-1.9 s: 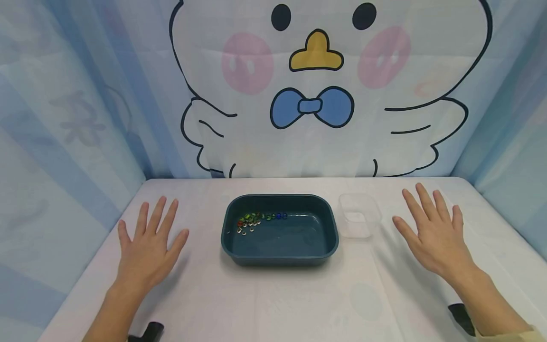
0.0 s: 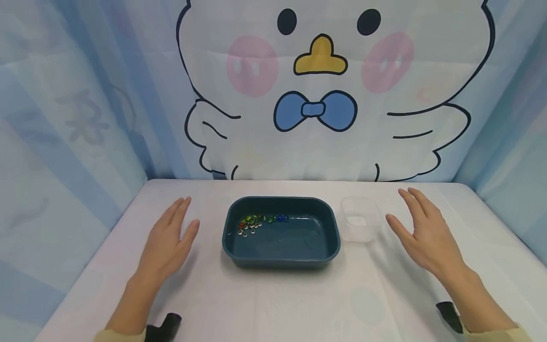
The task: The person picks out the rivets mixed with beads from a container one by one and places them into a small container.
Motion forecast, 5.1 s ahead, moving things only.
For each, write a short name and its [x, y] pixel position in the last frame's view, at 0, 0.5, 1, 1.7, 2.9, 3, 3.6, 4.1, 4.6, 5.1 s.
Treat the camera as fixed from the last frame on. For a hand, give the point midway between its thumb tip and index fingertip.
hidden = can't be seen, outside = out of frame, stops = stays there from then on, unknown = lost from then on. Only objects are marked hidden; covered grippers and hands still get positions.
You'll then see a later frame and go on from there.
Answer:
left hand: [196, 209] [204, 206] [212, 202] [220, 200] [234, 200] stops
right hand: [395, 202] [386, 196] [378, 192] [364, 188] [335, 191] [333, 190] [322, 189] [310, 192] [301, 189] [294, 184]

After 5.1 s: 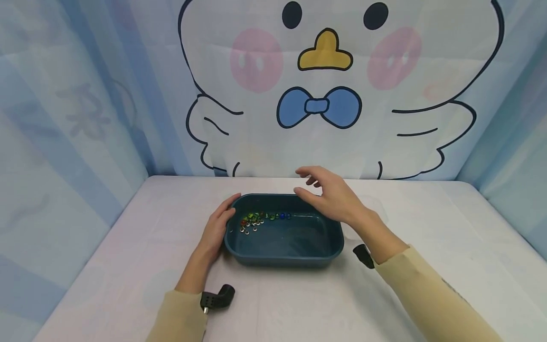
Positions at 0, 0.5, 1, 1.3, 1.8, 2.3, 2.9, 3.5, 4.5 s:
right hand: [298, 182] [289, 178] [281, 179] [274, 180] [266, 184] [258, 195] [254, 207] [253, 213] [256, 226]

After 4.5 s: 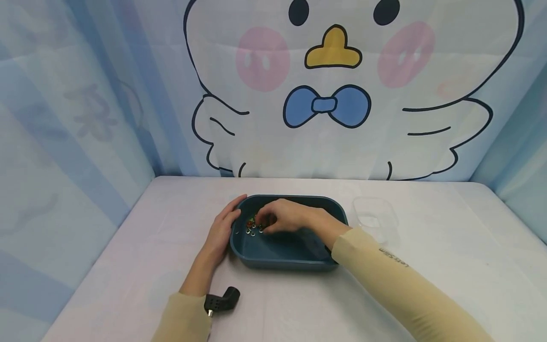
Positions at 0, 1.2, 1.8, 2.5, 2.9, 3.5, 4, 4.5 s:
small silver rivet: [261, 231] [266, 235] [266, 237] [264, 233] [263, 230] [263, 224] [266, 214] [275, 206]
right hand: [262, 228] [267, 234] [269, 235] [267, 231] [267, 230] [267, 224] [269, 213] [279, 206]

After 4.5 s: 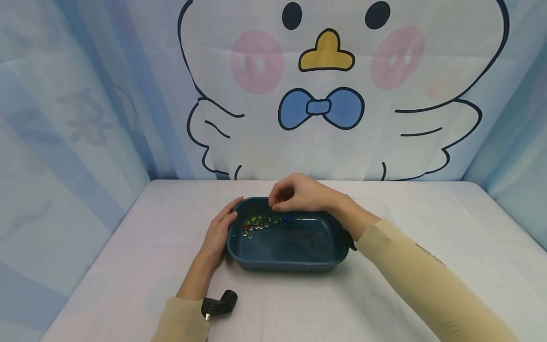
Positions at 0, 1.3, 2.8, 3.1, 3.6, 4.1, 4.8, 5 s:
small silver rivet: [271, 207] [315, 202] [360, 209] hidden hidden hidden hidden hidden
right hand: [275, 207] [319, 202] [360, 209] [362, 207] [361, 199] [354, 193] [337, 185] [331, 183]

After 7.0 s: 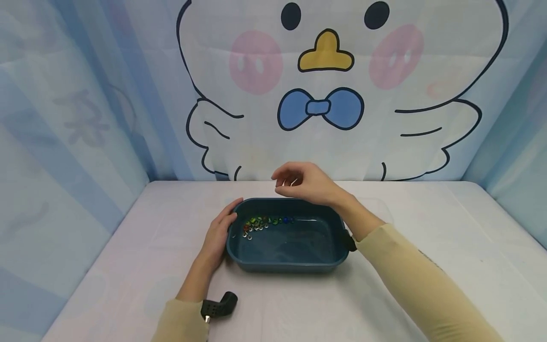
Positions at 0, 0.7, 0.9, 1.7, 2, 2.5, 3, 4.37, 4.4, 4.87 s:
right hand: [277, 186] [266, 193] [265, 196] [264, 206] [264, 211] [266, 219] [268, 223] [267, 233] stops

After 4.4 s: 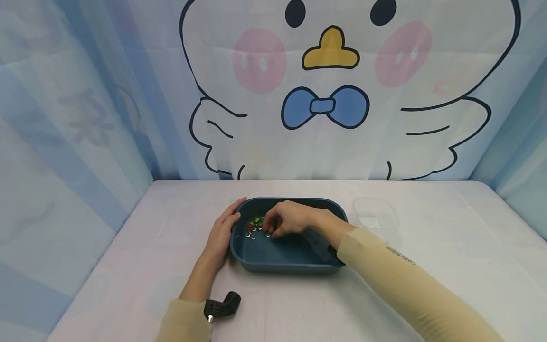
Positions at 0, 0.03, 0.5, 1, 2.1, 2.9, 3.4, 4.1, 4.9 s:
small silver rivet: [268, 235] [268, 235] [269, 237] [268, 238] [264, 230] [265, 217] [271, 206] [280, 198] [302, 195]
right hand: [271, 233] [271, 233] [271, 236] [271, 238] [267, 229] [268, 215] [274, 206] [283, 198] [304, 195]

